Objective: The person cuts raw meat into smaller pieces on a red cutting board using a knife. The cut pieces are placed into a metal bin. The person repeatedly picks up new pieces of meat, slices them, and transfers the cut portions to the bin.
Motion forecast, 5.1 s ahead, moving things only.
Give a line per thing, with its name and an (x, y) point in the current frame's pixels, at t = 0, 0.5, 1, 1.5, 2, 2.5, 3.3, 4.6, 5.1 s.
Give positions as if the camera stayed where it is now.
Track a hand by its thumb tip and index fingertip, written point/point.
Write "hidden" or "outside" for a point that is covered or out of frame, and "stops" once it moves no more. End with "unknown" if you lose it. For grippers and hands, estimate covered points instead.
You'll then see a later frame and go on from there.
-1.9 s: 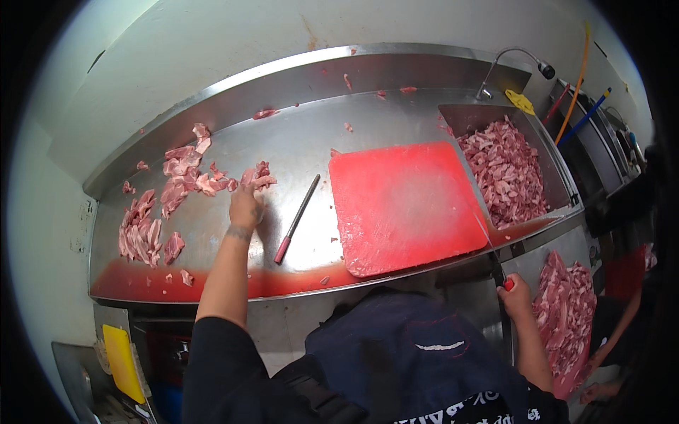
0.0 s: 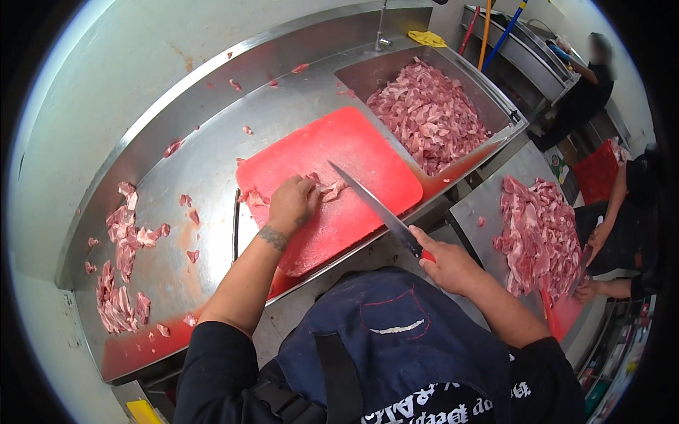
red-handled chef's knife: (384, 214) (366, 211) (314, 172) (344, 215) (322, 201) (306, 196) (340, 203) (363, 192) (385, 193)
small dark red meat piece: (193, 255) (193, 255) (193, 255) (193, 255) (193, 255) (193, 255) (193, 255) (193, 255) (199, 225)
small meat scraps: (190, 319) (190, 319) (190, 319) (190, 319) (190, 319) (190, 319) (190, 319) (170, 308) (185, 290)
left hand: (314, 194)/(312, 187) (317, 186)/(318, 179) (314, 191)/(312, 182) (302, 202)/(300, 192) (300, 205)/(297, 198) (279, 205)/(277, 196) (304, 198)/(304, 192) (213, 286)/(184, 277) (207, 228)/(202, 226)
right hand: (423, 264)/(413, 224) (411, 258)/(395, 221) (354, 199)/(333, 173) (393, 254)/(375, 221) (370, 235)/(349, 204) (346, 228)/(329, 196) (386, 232)/(365, 203) (410, 230)/(395, 197) (432, 235)/(418, 202)

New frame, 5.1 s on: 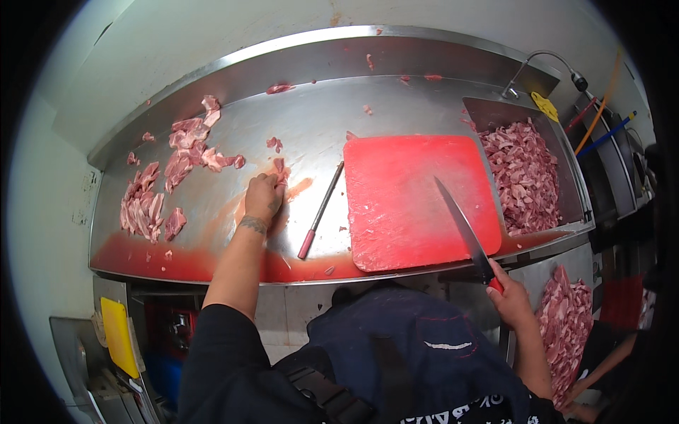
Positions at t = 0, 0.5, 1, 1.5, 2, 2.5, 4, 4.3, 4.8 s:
red-handled chef's knife: (469, 235) (474, 234) (452, 243) (439, 219) (476, 236) (492, 257) (479, 225) (473, 248) (473, 230)
small dark red meat piece: (279, 178) (348, 183) (419, 191) (415, 193) (424, 197) (424, 197) hidden hidden hidden
small meat scraps: (236, 234) (266, 224) (266, 224) (266, 224) (258, 204) (307, 164) hidden hidden hidden
left hand: (282, 184)/(277, 179) (359, 160)/(366, 152) (407, 200)/(412, 193) (399, 207)/(401, 195) (266, 205)/(234, 186) (317, 159)/(305, 130) (286, 186)/(287, 188) (321, 144)/(318, 137) (227, 190)/(212, 177)
right hand: (489, 291)/(492, 257) (487, 292)/(493, 256) (472, 301)/(472, 266) (462, 271)/(461, 237) (489, 295)/(495, 263) (495, 314)/(506, 284) (484, 274)/(490, 243) (478, 298)/(486, 270) (484, 283)/(490, 250)

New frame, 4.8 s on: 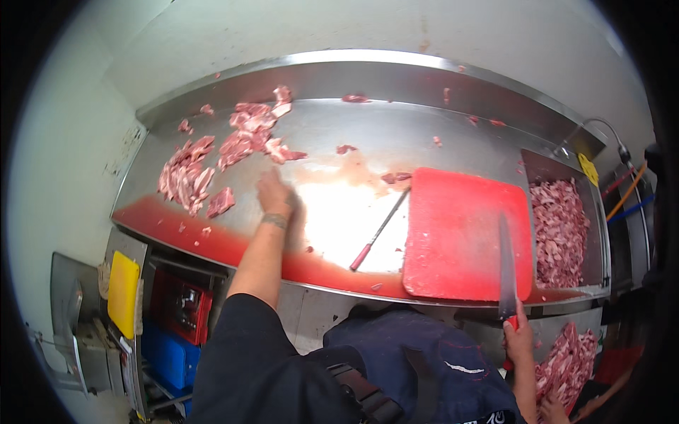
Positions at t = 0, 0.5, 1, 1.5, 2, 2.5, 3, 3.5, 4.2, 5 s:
red-handled chef's knife: (507, 276) (512, 273) (511, 286) (503, 267) (487, 223) (496, 248) (493, 243) (477, 216) (469, 211) (494, 269)
oval chunk of raw meat: (221, 202) (245, 181) (431, 169) (491, 233) (490, 236) (490, 236) (491, 236) (489, 240) (492, 238) (495, 234)
left hand: (283, 183)/(271, 167) (239, 194)/(235, 186) (412, 180)/(420, 165) (468, 228)/(471, 212) (475, 234)/(480, 221) (475, 234)/(479, 224) (468, 236)/(474, 222) (470, 241)/(472, 230) (469, 238)/(471, 226) (467, 235)/(469, 228)
right hand: (506, 327)/(518, 297) (506, 316)/(522, 289) (506, 329)/(514, 311) (510, 321)/(517, 292) (498, 274)/(499, 244) (512, 299)/(509, 270) (512, 295)/(508, 263) (498, 263)/(491, 233) (483, 253)/(479, 223) (510, 323)/(511, 290)

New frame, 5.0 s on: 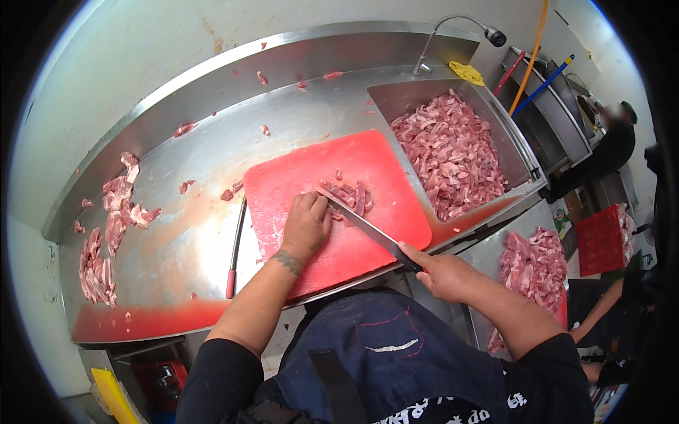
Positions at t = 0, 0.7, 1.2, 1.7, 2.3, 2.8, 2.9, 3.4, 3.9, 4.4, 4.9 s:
red-handled chef's knife: (373, 231) (359, 215) (354, 198) (374, 198) (379, 199) (359, 206) (358, 209) (363, 210) (389, 219) (374, 230) (347, 202)
broad slab of raw meat: (115, 231) (115, 231) (115, 231) (118, 225) (137, 225) (153, 247) (158, 246) (188, 225) (316, 210) (332, 212) (331, 209)
left hand: (327, 210)/(326, 203) (268, 260)/(256, 245) (162, 281)/(149, 274) (134, 239)/(123, 233) (144, 235)/(141, 233) (150, 248)/(149, 251) (163, 246)/(159, 247) (181, 218)/(187, 206) (316, 226)/(308, 191) (330, 203)/(329, 194) (328, 205)/(328, 198)
right hand: (421, 277)/(405, 243) (403, 239)/(384, 210) (370, 233)/(369, 199) (382, 229)/(390, 200) (381, 228)/(390, 203) (359, 231)/(369, 199) (360, 231)/(369, 199) (369, 233)/(369, 202) (392, 253)/(401, 216) (407, 280)/(396, 243) (385, 248)/(368, 215)

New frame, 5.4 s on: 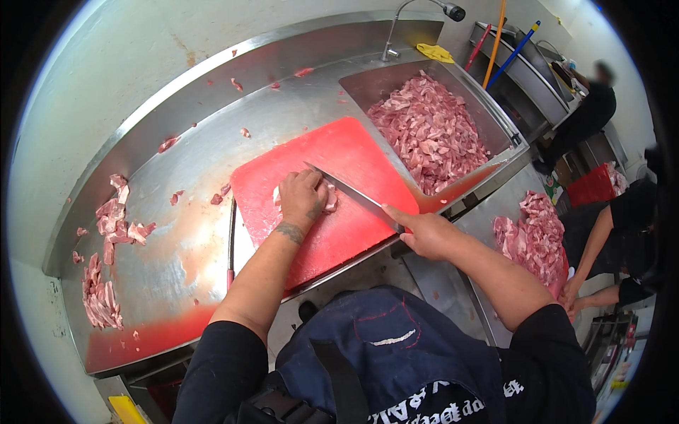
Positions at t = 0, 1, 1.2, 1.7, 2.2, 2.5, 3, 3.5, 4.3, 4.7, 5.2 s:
red-handled chef's knife: (360, 196) (350, 208) (305, 180) (358, 213) (299, 175) (341, 210) (282, 181) (347, 229) (334, 228) (270, 194) (317, 202)
broad slab of raw meat: (321, 196) (317, 202) (318, 197) (327, 210) (320, 205) (321, 208) (314, 214) (324, 210) (323, 210) (305, 216) (316, 217)
left hand: (322, 185)/(320, 180) (315, 206)/(316, 195) (315, 203)/(314, 193) (313, 204)/(309, 197) (308, 209)/(303, 197) (306, 208)/(301, 198) (306, 213)/(301, 200) (302, 216)/(298, 208) (297, 221)/(292, 209) (298, 225)/(293, 213) (302, 229)/(293, 216)
right hand: (405, 238)/(387, 203) (394, 246)/(370, 217) (346, 208)/(325, 183) (409, 243)/(384, 214) (343, 206)/(325, 178) (394, 241)/(371, 211) (319, 206)/(302, 179) (400, 265)/(377, 231) (387, 262)/(365, 230) (303, 220)/(287, 190) (367, 243)/(348, 207)

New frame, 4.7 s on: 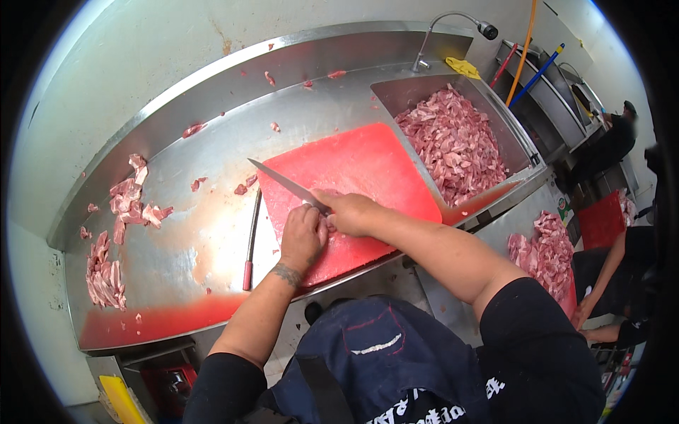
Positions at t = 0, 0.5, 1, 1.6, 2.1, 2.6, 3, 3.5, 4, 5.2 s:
red-handled chef's knife: (297, 190) (345, 202) (365, 237) (325, 225) (415, 178) (375, 205) (372, 208) (447, 343) (444, 364) (427, 353)
broad slab of raw meat: (330, 215) (342, 217) (351, 211) (351, 211) hidden hidden hidden hidden hidden hidden
left hand: (322, 223)/(319, 210) (327, 227)/(319, 213) (326, 221)/(327, 210) (294, 232)/(290, 223) (271, 253)/(268, 250) (243, 271)/(240, 264) (258, 271)/(255, 263) (291, 267)/(284, 248) (303, 271)/(295, 261) (152, 209)/(148, 207)
right hand: (328, 218)/(314, 187) (390, 247)/(375, 210) (403, 286)/(393, 248) (366, 265)/(346, 234) (430, 204)/(428, 173) (392, 238)/(390, 207) (374, 240)/(382, 211) (442, 376)/(451, 358) (443, 387)/(444, 380) (428, 379)/(432, 380)

